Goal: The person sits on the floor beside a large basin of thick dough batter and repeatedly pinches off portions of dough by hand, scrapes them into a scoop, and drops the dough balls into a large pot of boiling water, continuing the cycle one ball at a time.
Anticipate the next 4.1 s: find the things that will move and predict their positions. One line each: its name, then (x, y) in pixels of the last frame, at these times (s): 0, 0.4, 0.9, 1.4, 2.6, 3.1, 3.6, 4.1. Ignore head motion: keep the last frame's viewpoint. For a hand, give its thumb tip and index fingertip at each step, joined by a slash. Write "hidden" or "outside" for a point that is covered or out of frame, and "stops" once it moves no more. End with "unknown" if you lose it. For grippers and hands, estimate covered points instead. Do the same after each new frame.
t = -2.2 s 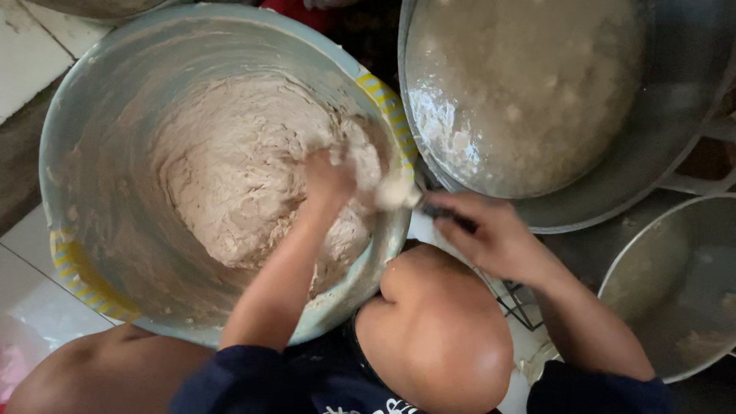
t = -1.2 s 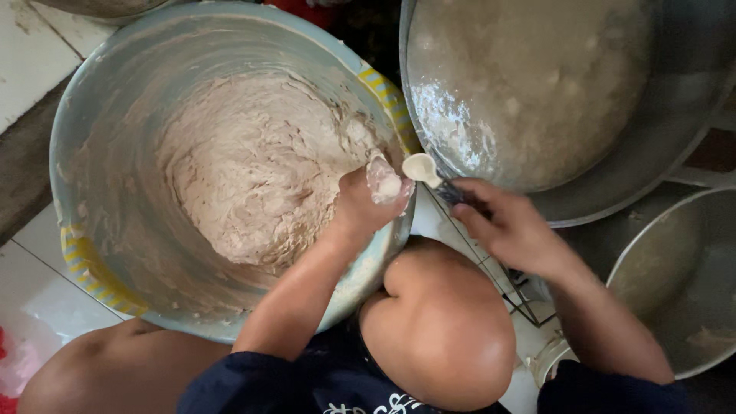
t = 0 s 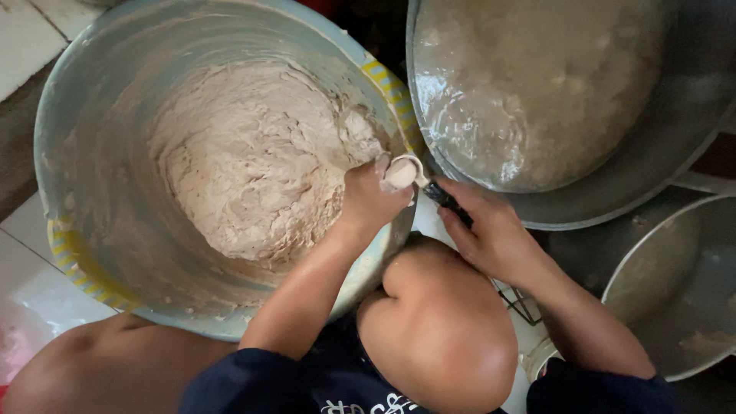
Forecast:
small scoop with black handle: (425, 185) (462, 187) (558, 152) (457, 197) (449, 189) (438, 188) (525, 79) (507, 102)
left hand: (412, 177)/(399, 169) (384, 158)/(354, 135) (387, 164)/(370, 152) (427, 194)/(409, 181) (417, 182)/(402, 183) (355, 159)/(316, 152) (392, 185)/(356, 175) (385, 152)/(384, 138)
right hand: (449, 214)/(446, 181) (479, 216)/(472, 189) (567, 180)/(580, 150) (477, 227)/(465, 211) (471, 222)/(466, 194) (454, 213)/(447, 182) (530, 110)/(540, 77) (518, 138)/(526, 111)

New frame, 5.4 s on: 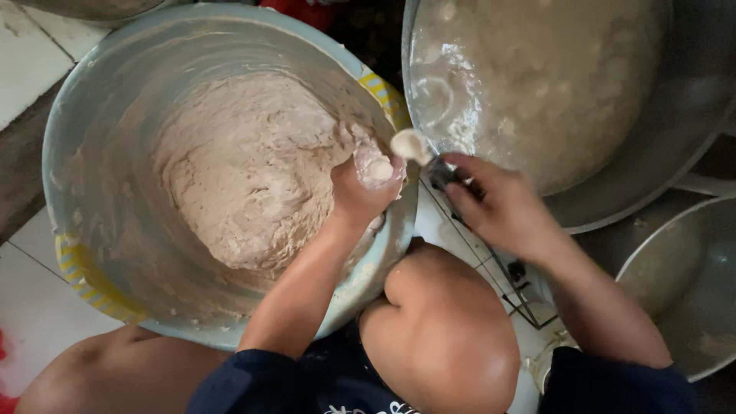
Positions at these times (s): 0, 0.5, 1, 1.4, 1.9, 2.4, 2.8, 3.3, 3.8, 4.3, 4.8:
small scoop with black handle: (429, 163) (420, 166) (475, 65) (440, 141) (412, 185) (406, 197) (207, 381) (398, 188) (481, 104) (473, 156) (402, 200)
left hand: (400, 161)/(383, 160) (386, 183)/(353, 158) (398, 162)/(378, 156) (398, 158)/(383, 164) (403, 173)/(383, 150) (356, 159)/(348, 147) (348, 170)/(347, 164) (330, 188)/(306, 171) (367, 174)/(329, 162) (381, 169)/(372, 169) (393, 191)/(377, 172)
right hand: (454, 192)/(450, 160) (446, 195)/(435, 175) (490, 99)/(498, 73) (464, 173)/(462, 154) (438, 212)/(429, 189) (434, 219)/(421, 193) (318, 408)/(250, 342) outside (487, 148)/(494, 109) (480, 183)/(485, 159) (422, 223)/(413, 196)

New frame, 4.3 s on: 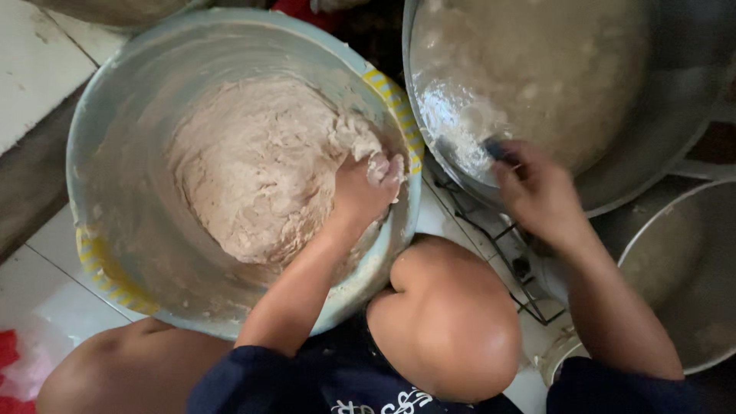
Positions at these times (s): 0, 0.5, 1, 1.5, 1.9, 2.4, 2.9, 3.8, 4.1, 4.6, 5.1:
small scoop with black handle: (489, 147) (419, 190) (502, 143) (420, 191) (480, 181) (517, 180) (542, 205) (571, 364) (555, 369) (502, 378) hidden
mass of thick pale dough: (265, 173) (265, 173) (265, 173) (265, 173) (288, 186) (302, 187) (298, 185) (280, 185) (284, 175) (298, 186) (293, 179)
small white bucket: (563, 359) (563, 359) (563, 359) (563, 359) (563, 359) (563, 359) (563, 359) (610, 395) (600, 391) (544, 386) (536, 375)
left hand: (397, 164)/(388, 165) (409, 186)/(393, 168) (391, 160)/(379, 168) (401, 192)/(387, 171) (239, 154)/(220, 147) (303, 164)/(279, 161) (355, 133)/(338, 91) (249, 202)/(222, 179) (285, 245)/(275, 251) (332, 213)/(337, 204) (297, 205)/(299, 187)
right hand: (497, 174)/(500, 150) (439, 212)/(430, 186) (512, 169)/(517, 141) (444, 214)/(432, 186) (492, 209)/(496, 179) (518, 204)/(522, 181) (537, 232)/(542, 210) (570, 349)/(579, 359) (572, 345)/(553, 354) (516, 325)/(509, 332) (491, 319)/(488, 330)

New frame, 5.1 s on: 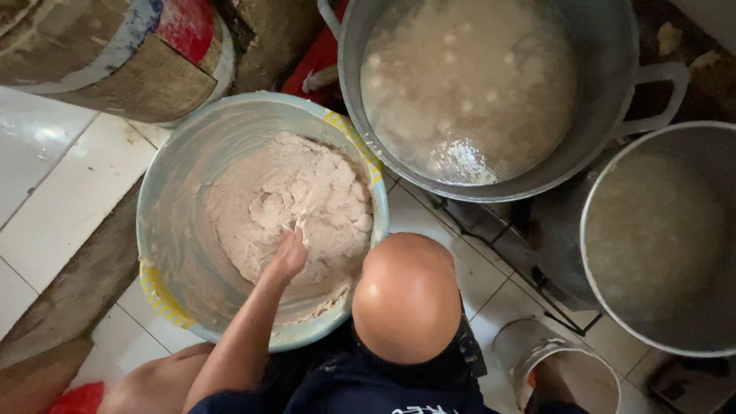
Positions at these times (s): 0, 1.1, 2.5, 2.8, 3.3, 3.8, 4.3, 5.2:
small scoop with black handle: hidden hidden (489, 139) (444, 137) (382, 193) (437, 148) (382, 197) (465, 118)
mass of thick pale dough: (291, 213) (287, 212) (282, 203) (268, 197) stops
left hand: (301, 237)/(304, 224) (304, 218)/(295, 214) (349, 180)/(333, 167) (372, 184)/(365, 194) (377, 198)/(370, 190) (367, 182)/(360, 192) (385, 198)/(374, 192) (369, 183)/(361, 189)
right hand: (512, 332)/(512, 344) (515, 374)/(525, 387) (499, 153)/(498, 139) (458, 162)/(458, 138) (404, 209)/(396, 188) (455, 166)/(452, 144) (402, 214)/(393, 195) (474, 143)/(482, 123)

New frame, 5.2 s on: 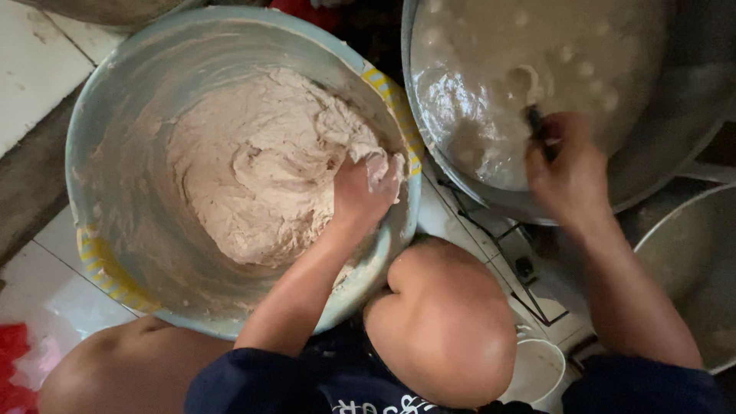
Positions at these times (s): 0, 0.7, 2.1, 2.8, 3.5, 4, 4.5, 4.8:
small scoop with black handle: (531, 110) (446, 154) (526, 91) (420, 173) (470, 128) (416, 177) (485, 66) (493, 45)
left hand: (396, 164)/(383, 168) (391, 164)/(375, 151) (378, 134)/(345, 113) (403, 166)/(392, 160) (394, 154)/(378, 164) (404, 178)/(384, 160) (388, 187)/(347, 191) (379, 144)/(359, 121)
right hand: (534, 145)/(549, 122) (466, 187)/(456, 157) (538, 122)/(546, 93) (440, 198)/(433, 165) (484, 157)/(482, 129) (440, 201)/(427, 176) (490, 93)/(495, 64) (507, 73)/(512, 44)

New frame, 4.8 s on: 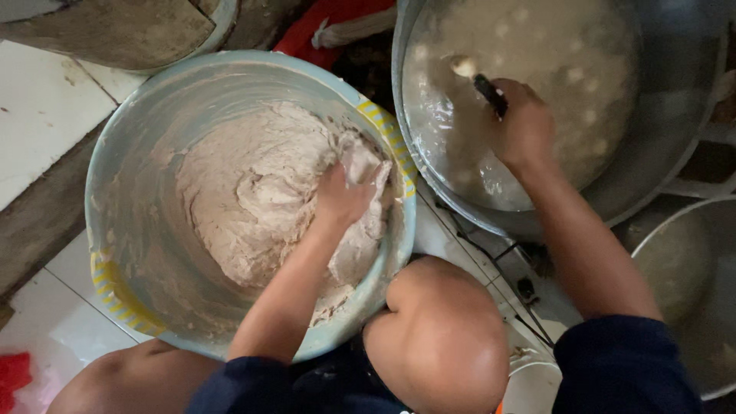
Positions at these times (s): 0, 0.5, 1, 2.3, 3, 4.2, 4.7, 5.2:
small scoop with black handle: (477, 79) (416, 184) (446, 144) (479, 151) (441, 197) (421, 204) (473, 135) (499, 86)
left hand: (375, 172)/(356, 150) (397, 181)/(382, 175) (390, 171)/(376, 161) (375, 142)/(346, 129) (405, 192)/(390, 193) (407, 199)/(396, 191) (386, 251)/(344, 245) (381, 186)/(359, 155)
right hand: (492, 104)/(495, 79) (439, 207)/(434, 182) (462, 172)/(459, 142) (490, 182)/(486, 155) (462, 222)/(454, 208) (440, 230)/(434, 198) (481, 158)/(473, 141) (503, 111)/(514, 96)

